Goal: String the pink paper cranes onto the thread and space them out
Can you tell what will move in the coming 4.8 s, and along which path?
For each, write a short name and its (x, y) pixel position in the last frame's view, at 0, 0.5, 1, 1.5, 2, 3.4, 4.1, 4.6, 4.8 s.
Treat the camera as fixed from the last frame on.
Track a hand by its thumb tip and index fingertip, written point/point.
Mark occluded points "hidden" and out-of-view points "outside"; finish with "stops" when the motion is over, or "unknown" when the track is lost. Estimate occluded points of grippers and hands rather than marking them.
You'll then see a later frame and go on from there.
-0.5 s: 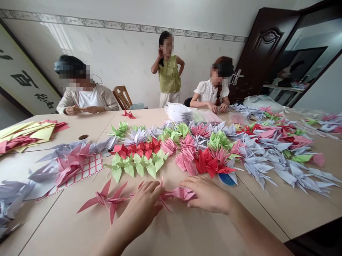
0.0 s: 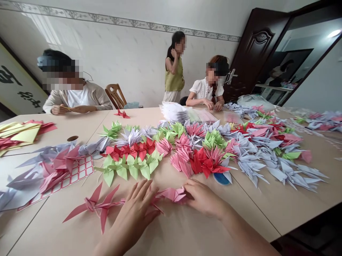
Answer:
string of pink paper cranes: (133, 201) (131, 206) (128, 205) (124, 204) (123, 204) (127, 202) stops
left hand: (155, 209)/(159, 189) (168, 212)/(169, 205) (163, 208)/(166, 210) (153, 201)/(157, 202) (155, 202)/(156, 200) (78, 211)/(83, 198) (141, 196)/(148, 195) (136, 198)/(146, 197) (141, 198)/(150, 190)
right hand: (185, 200)/(182, 198) (181, 200)/(178, 205) (179, 198)/(177, 205) (170, 192)/(173, 196) (170, 185)/(172, 186) (176, 186)/(178, 193) (173, 187)/(181, 192) (174, 183)/(181, 189) (169, 183)/(169, 185)

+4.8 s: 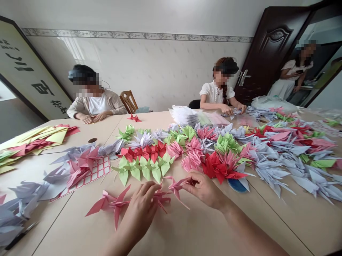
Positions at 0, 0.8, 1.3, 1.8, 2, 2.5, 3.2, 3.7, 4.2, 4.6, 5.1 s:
string of pink paper cranes: (141, 199) (135, 196) (134, 196) (136, 198) stops
left hand: (155, 198)/(164, 191) (159, 180)/(158, 176) (158, 183)/(158, 178) (165, 190)/(166, 182) (165, 193)/(164, 184) (162, 197)/(162, 183) (170, 192)/(171, 199) (171, 195)/(166, 199) (163, 184)/(164, 184) (163, 184)/(163, 180) (166, 187)/(163, 180)
right hand: (182, 184)/(182, 186) (167, 188)/(168, 187) (168, 190)/(170, 194) (168, 183)/(171, 188) (170, 182)/(176, 187) (170, 182)/(174, 186) (169, 183)/(172, 189) (167, 190)/(169, 192) (166, 183)/(171, 199) (167, 183)/(174, 200) (167, 186)/(173, 200)

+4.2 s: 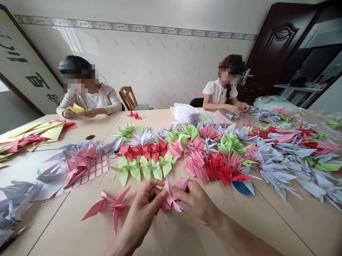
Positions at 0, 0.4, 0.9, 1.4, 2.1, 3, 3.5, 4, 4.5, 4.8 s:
string of pink paper cranes: (138, 203) (138, 203) (138, 203) (137, 203) (139, 202) (143, 202) (144, 200) (145, 199) (147, 200) (149, 200)
left hand: (167, 188)/(167, 187) (166, 188)/(165, 183) (169, 191)/(166, 182) (173, 197)/(166, 183) (173, 198)/(166, 183) (152, 203)/(162, 195) (152, 198)/(158, 201) (149, 198)/(157, 200) (150, 194)/(155, 196) (149, 195)/(155, 196)
right hand: (171, 187)/(176, 205) (171, 187)/(179, 206) (170, 190)/(177, 205) (171, 188)/(177, 204) (177, 178)/(183, 188) (179, 182)/(186, 184) (182, 173)/(186, 180) (187, 171)/(185, 177) (178, 182)/(181, 193) (180, 180)/(178, 173)

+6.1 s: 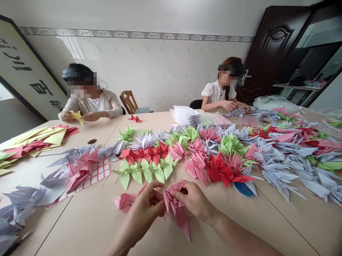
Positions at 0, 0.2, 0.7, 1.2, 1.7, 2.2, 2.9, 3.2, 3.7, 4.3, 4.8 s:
string of pink paper cranes: (162, 203) (163, 202) (163, 203) (163, 204) (163, 204) (163, 204) (165, 205) (166, 207) (166, 211) (165, 208) (165, 212)
left hand: (167, 200)/(164, 188) (169, 195)/(165, 189) (170, 194)/(167, 189) (170, 192)/(167, 186) (173, 195)/(167, 183) (174, 197)/(167, 182) (155, 205)/(165, 203) (149, 196)/(156, 199) (149, 192)/(154, 196) (149, 189)/(156, 192) (149, 188)/(156, 188)
right hand: (170, 189)/(170, 193) (172, 186)/(171, 191) (170, 192)/(169, 201) (170, 191)/(173, 204) (171, 187)/(171, 202) (169, 189)/(173, 202) (177, 184)/(181, 190) (177, 194)/(179, 199) (178, 199)/(179, 200) (176, 197)/(175, 197) (175, 204)/(174, 204)

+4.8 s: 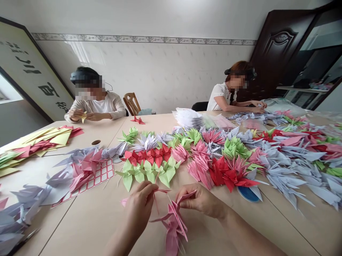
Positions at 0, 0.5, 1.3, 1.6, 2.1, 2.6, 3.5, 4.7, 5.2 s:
left hand: (152, 190)/(159, 190) (152, 188)/(158, 187) (164, 202)/(166, 185) (162, 199)/(163, 184) (173, 199)/(171, 191) (173, 196)/(171, 187) (159, 188)/(158, 179) (160, 186)/(159, 187) (163, 193)/(165, 187)
right hand: (178, 207)/(177, 207) (179, 206)/(178, 206) (173, 196)/(171, 195) (174, 191)/(171, 195) (177, 188)/(173, 190) (172, 193)/(173, 203) (176, 191)/(177, 197) (178, 189)/(176, 182) (175, 191)/(179, 201)

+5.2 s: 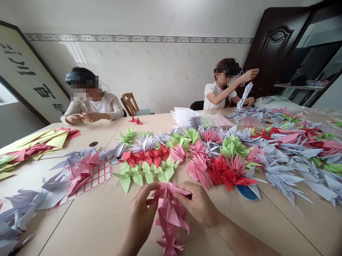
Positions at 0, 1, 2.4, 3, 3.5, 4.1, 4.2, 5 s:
string of pink paper cranes: (170, 215) (173, 218) (174, 220) (174, 221) (175, 221) (174, 220) (174, 219) (173, 217)
left hand: (161, 195)/(163, 189) (172, 200)/(169, 191) (168, 193)/(167, 187) (176, 202)/(175, 197) (174, 200)/(173, 196) (162, 189)/(162, 185) (157, 188)/(157, 184) (155, 183)/(155, 192)
right hand: (173, 192)/(178, 203) (172, 197)/(168, 199) (172, 192)/(168, 201) (170, 197)/(170, 207) (171, 194)/(171, 205) (172, 194)/(173, 198) (174, 192)/(173, 195) (176, 192)/(171, 190)

